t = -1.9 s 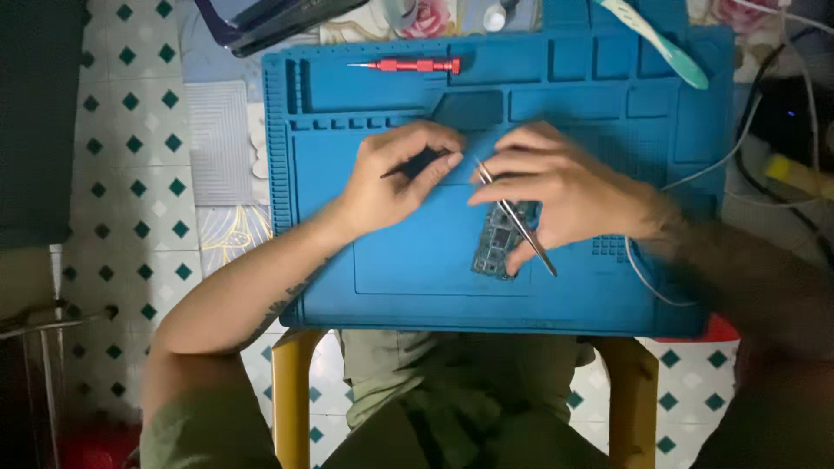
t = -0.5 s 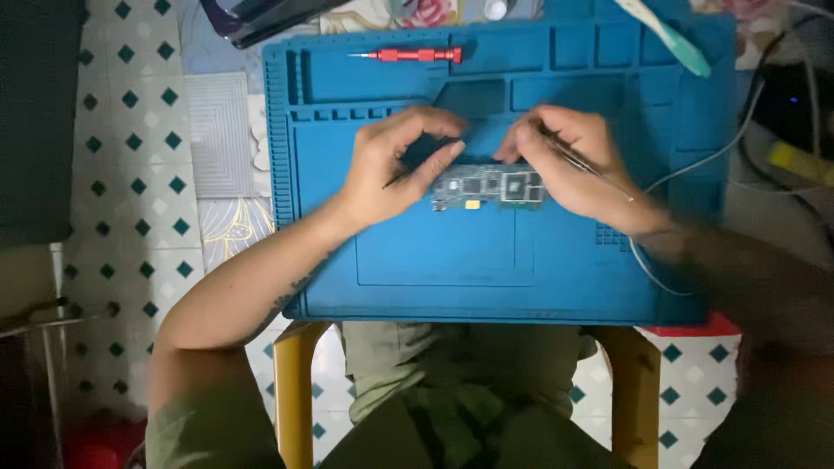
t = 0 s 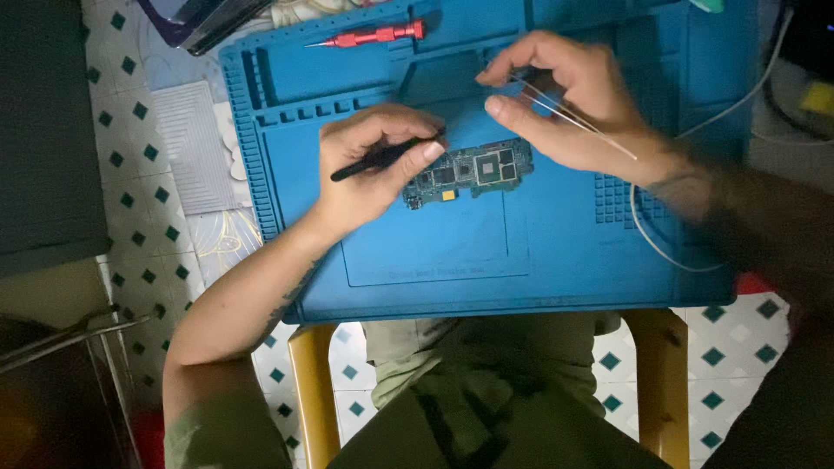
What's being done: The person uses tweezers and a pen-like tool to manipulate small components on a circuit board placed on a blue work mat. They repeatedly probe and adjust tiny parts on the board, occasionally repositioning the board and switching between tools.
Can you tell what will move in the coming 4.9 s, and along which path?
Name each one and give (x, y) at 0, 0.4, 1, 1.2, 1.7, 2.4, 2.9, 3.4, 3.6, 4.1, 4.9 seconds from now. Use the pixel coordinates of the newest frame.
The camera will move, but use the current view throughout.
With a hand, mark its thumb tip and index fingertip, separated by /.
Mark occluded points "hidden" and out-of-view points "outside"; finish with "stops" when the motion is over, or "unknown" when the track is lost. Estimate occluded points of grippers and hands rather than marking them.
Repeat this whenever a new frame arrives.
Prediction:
silver tweezers: (573, 119) (581, 111) (579, 110) (570, 130) (564, 139) (573, 133) (600, 81) (631, 123) (627, 125) (635, 134) (627, 142)
black pen-like tweezers: (387, 155) (413, 125) (403, 137) (403, 137) (415, 137) (428, 129) (435, 138) (453, 148) stops
left hand: (439, 150)/(435, 137) (462, 124)/(463, 116) (457, 137)/(454, 127) (456, 139)/(452, 131) (464, 150)/(462, 139) (479, 130)/(475, 125) (484, 141)/(475, 139) (501, 159)/(504, 148) (499, 156)/(502, 150) (497, 147)/(499, 148) (498, 148)/(498, 149)
right hand: (493, 103)/(490, 73) (495, 106)/(492, 91) (496, 117)/(494, 99) (492, 136)/(492, 113) (484, 143)/(492, 127) (498, 125)/(500, 113) (510, 87)/(518, 71) (556, 144)/(555, 135) (559, 159)/(567, 140) (567, 169)/(567, 149) (563, 166)/(565, 150)

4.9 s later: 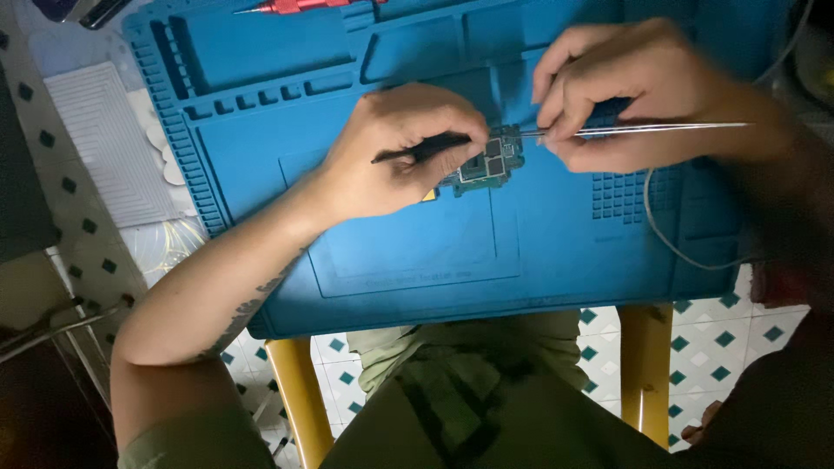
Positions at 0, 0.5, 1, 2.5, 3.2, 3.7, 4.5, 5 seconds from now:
silver tweezers: (631, 129) (633, 127) (631, 132) (650, 109) (642, 134) (647, 130) (647, 140) (644, 154)
black pen-like tweezers: (427, 149) (427, 148) (434, 143) (437, 154) (445, 170) stops
left hand: (485, 147)/(485, 148) (483, 146)/(484, 150) (488, 142)/(487, 146) (493, 157)/(499, 149) (496, 174)/(502, 170) stops
right hand: (557, 157)/(559, 139) (557, 157)/(555, 138) (554, 163)/(552, 143) (568, 149)/(578, 130) (572, 178)/(573, 160) (575, 176)/(578, 159) (571, 180)/(580, 164) (556, 177)/(582, 171)

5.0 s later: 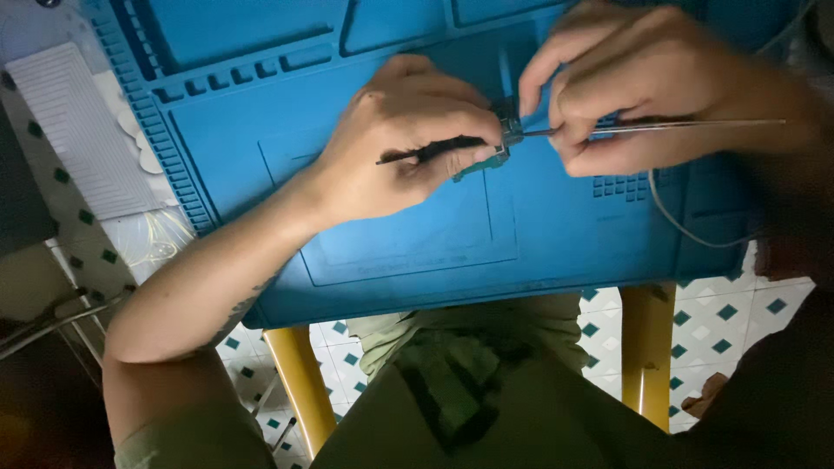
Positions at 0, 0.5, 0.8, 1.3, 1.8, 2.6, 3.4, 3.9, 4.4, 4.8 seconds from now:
silver tweezers: (650, 128) (652, 119) (654, 116) (650, 125) (646, 136) (652, 123) (655, 123) (638, 138) (656, 114) (629, 80)
right hand: (555, 155)/(582, 148) (563, 158)/(577, 139) (562, 157)/(576, 138) (560, 162)/(577, 144) (548, 160)/(573, 146) (557, 159)/(578, 142) (573, 164)/(584, 148) (560, 174)/(574, 158) (532, 138)/(547, 120) (524, 69)/(532, 39)

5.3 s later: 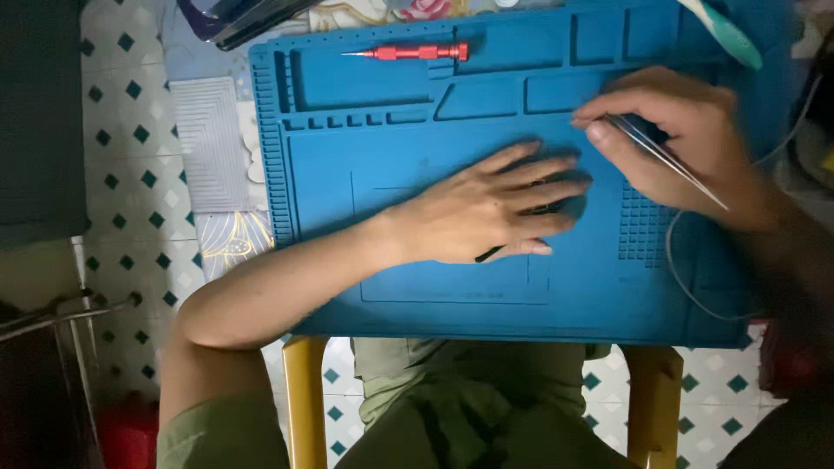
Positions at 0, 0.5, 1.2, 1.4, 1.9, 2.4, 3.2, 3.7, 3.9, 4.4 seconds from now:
silver tweezers: (662, 158) (653, 154) (659, 158) (686, 175) (616, 210) (622, 198) (624, 203) (609, 221) stops
black pen-like tweezers: (495, 249) (501, 253) (524, 171) (405, 178) (415, 180) (397, 139) (455, 163) (454, 174) stops
left hand: (553, 251)/(563, 227) (532, 207)/(523, 190) (525, 151)/(498, 169) (473, 144)/(486, 146) (495, 141)/(463, 181) (473, 181)/(459, 207) (496, 192)/(496, 179) (502, 189)/(486, 181) (499, 185)/(494, 176) (497, 190)/(492, 185)
right hand: (587, 130)/(580, 116) (583, 132)/(581, 109) (595, 132)/(579, 110) (626, 140)/(581, 131) (552, 202)/(546, 191) (557, 190)/(550, 171) (549, 192)/(556, 175) (546, 220)/(563, 210) (545, 222)/(549, 207) (541, 214)/(548, 203)

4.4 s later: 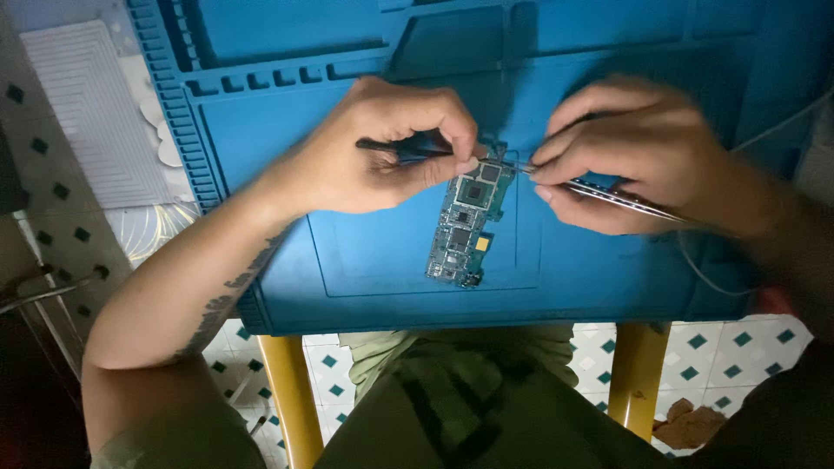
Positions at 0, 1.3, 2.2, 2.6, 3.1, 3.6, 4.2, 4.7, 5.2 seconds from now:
silver tweezers: (612, 197) (609, 188) (685, 105) (664, 116) (656, 118) (670, 102) (701, 110) (687, 81) (687, 90)
black pen-like tweezers: (417, 150) (414, 145) (399, 114) (406, 81) (390, 78) (393, 72) (397, 68) stops
left hand: (476, 170)/(469, 163) (475, 164)/(464, 161) (462, 129)/(473, 104) (460, 127)/(464, 103) (461, 113)/(461, 67) (461, 114)/(463, 73) stops
right hand: (531, 190)/(540, 176) (530, 183)/(534, 172) (616, 78)/(569, 78) (582, 94)/(561, 79) (579, 97)/(560, 73) (599, 74)/(590, 52) (639, 72)/(594, 18) (722, 79)/(603, 13) (729, 76)/outside

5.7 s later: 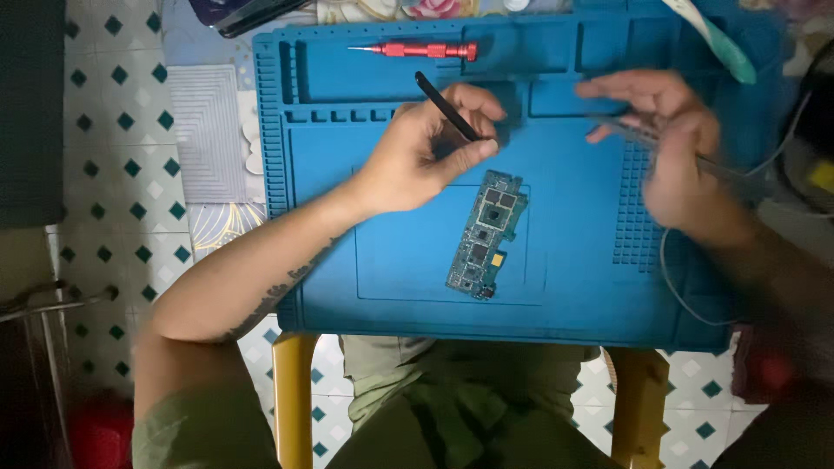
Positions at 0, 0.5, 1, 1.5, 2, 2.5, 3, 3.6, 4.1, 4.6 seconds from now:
silver tweezers: (665, 147) (650, 159) (692, 121) (682, 122) (675, 121) (657, 138) (649, 149) (664, 162) (671, 165) (657, 152)
black pen-like tweezers: (451, 112) (452, 114) (469, 110) (467, 123) (460, 150) (458, 155) (450, 159) (446, 157) stops
left hand: (494, 149)/(498, 118) (494, 150)/(498, 120) (498, 167)/(493, 144) (492, 150)/(498, 128) (496, 160)/(509, 144) (496, 158)/(506, 151) (492, 153)/(502, 155) (490, 146)/(495, 147) (489, 137)/(485, 135) (490, 146)/(501, 129)
right hand: (685, 133)/(605, 90) (598, 129)/(603, 101) (603, 129)/(600, 132) (604, 129)/(600, 102) (612, 132)/(596, 99) (592, 132)/(578, 117) (608, 137)/(579, 122) (594, 139)/(589, 121) (594, 136)/(608, 117) (606, 140)/(600, 120)

